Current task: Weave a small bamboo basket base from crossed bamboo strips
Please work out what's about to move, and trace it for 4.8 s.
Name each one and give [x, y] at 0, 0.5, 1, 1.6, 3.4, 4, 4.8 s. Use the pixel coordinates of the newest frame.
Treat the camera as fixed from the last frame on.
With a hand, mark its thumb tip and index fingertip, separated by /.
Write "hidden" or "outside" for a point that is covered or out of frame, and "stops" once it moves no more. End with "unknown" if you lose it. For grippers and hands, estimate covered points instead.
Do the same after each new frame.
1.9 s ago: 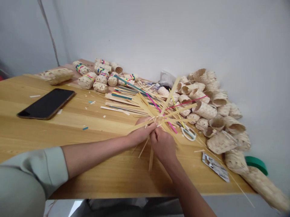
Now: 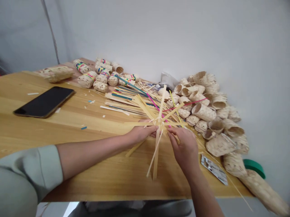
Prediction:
left hand: [161, 127]/[161, 131] [161, 132]/[163, 140] unknown
right hand: [169, 133]/[168, 131] [186, 124]/[185, 122] [173, 131]/[173, 134] [172, 136]/[169, 137] [180, 139]/[174, 137] [164, 141]/[162, 141] [170, 144]/[162, 143]

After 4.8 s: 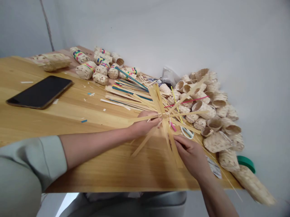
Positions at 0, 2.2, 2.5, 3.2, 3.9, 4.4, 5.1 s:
star-shaped woven bamboo strip base: [164, 116] [165, 132] [165, 137] [173, 120] [163, 123] [161, 124] [162, 126]
left hand: [162, 119]/[159, 128] [168, 143]/[167, 139] [169, 149]/[164, 151] [161, 118]/[170, 121] [166, 126]/[164, 131] [164, 121]/[163, 131] [167, 123]/[163, 131]
right hand: [172, 140]/[164, 139] [159, 136]/[157, 125] [158, 138]/[157, 136] [179, 109]/[180, 114] [167, 111]/[169, 115] [166, 113]/[167, 118] [168, 114]/[165, 117]

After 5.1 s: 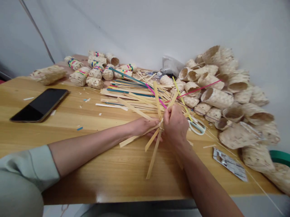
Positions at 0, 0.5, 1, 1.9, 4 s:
star-shaped woven bamboo strip base: [162, 125] [161, 127] [158, 121] [159, 121] [156, 123]
left hand: [165, 122]/[163, 131] [165, 126]/[162, 132] [162, 120]/[160, 126] stops
right hand: [167, 111]/[165, 114] [164, 111]/[165, 115] [174, 108]/[170, 104] [164, 113]/[163, 115] [159, 116]/[154, 120]

